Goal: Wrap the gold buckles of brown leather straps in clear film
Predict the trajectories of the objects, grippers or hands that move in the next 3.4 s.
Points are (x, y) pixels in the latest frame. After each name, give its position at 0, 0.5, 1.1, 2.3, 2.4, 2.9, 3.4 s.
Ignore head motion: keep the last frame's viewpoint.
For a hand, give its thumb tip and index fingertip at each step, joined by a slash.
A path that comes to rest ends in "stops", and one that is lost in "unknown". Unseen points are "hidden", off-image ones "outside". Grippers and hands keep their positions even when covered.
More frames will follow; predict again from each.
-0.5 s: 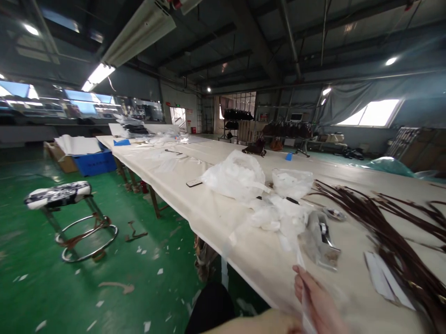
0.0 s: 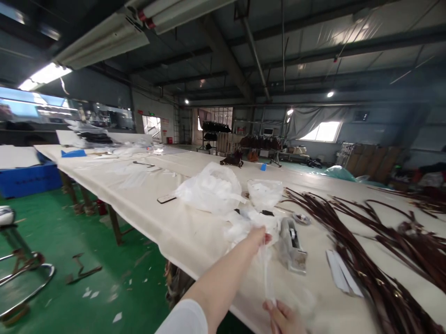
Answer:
clear plastic film sleeve: (267, 278) outside outside outside outside (302, 331) outside
left hand: (267, 223)/(271, 232) (264, 249)/(262, 253) (296, 310)/(310, 325) (279, 297)/(287, 307) outside (294, 303)/(299, 299) (293, 309)/(286, 323)
right hand: (264, 302)/(263, 314) outside outside outside outside (293, 326)/outside (385, 324)/(384, 321)

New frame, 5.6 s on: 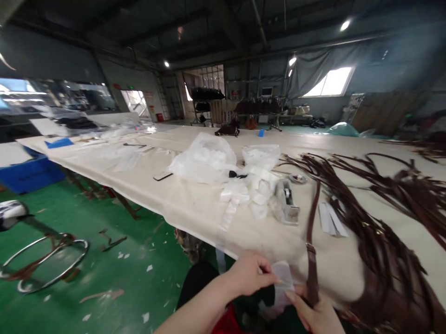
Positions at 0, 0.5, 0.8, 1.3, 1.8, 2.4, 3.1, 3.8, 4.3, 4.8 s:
clear plastic film sleeve: (282, 283) (284, 288) (281, 297) (288, 299) (288, 310) (290, 304) (291, 315) (288, 328) (293, 320) (275, 294)
brown leather strap with gold buckle: hidden (313, 255) (315, 256) (327, 258) (327, 260) (317, 257) (347, 267) (359, 286) (347, 265) (326, 266)
left hand: (280, 282)/(273, 282) (287, 280)/(277, 281) (286, 276)/(279, 281) (302, 324)/(296, 306) (300, 329)/(292, 322) (298, 325)/(284, 320) (302, 322)/(293, 327) outside (303, 308)/(295, 326) (282, 271)/(278, 292)

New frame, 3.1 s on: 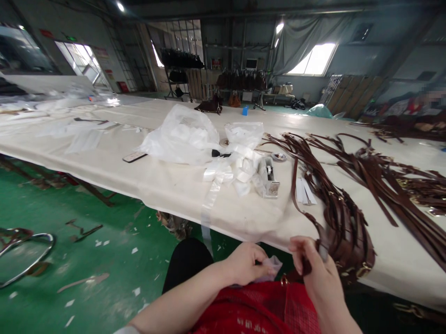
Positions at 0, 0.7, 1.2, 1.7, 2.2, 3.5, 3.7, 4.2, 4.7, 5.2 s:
clear plastic film sleeve: (269, 270) (265, 280) (270, 274) (256, 257) (252, 246) (255, 257) (250, 264) (251, 256) (252, 256) (255, 253)
brown leather strap with gold buckle: (317, 227) (327, 241) (317, 226) (299, 229) (294, 225) (293, 220) (294, 220) (308, 220) (313, 222) (314, 225)
left hand: (278, 274)/(270, 278) (272, 283)/(265, 284) (280, 264)/(272, 277) (263, 238)/(258, 255) (256, 231)/(251, 249) (262, 239)/(261, 261) (266, 249)/(260, 265) (268, 249)/(265, 256) (273, 247)/(267, 255) (272, 250)/(268, 255)
right hand: (303, 243)/(293, 245) (340, 237)/(323, 241) (307, 229)/(292, 234) unknown

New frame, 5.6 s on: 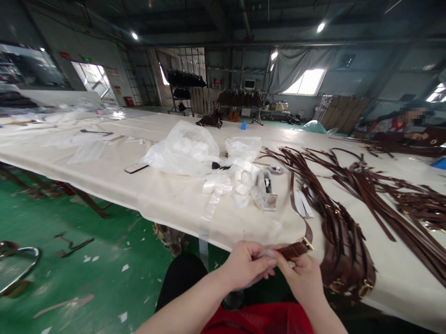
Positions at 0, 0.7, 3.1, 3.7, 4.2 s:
clear plastic film sleeve: (263, 261) (268, 266) (261, 250) (261, 255) (258, 252)
brown leather strap with gold buckle: (306, 243) (297, 242) (276, 229) (272, 235) (273, 225)
left hand: (277, 261)/(272, 267) (273, 284)/(269, 276) (262, 241)/(264, 258) (263, 239)/(268, 256) (265, 227)/(271, 243)
right hand: (274, 252)/(273, 251) (290, 242)/(282, 243) (304, 232)/(297, 246) unknown

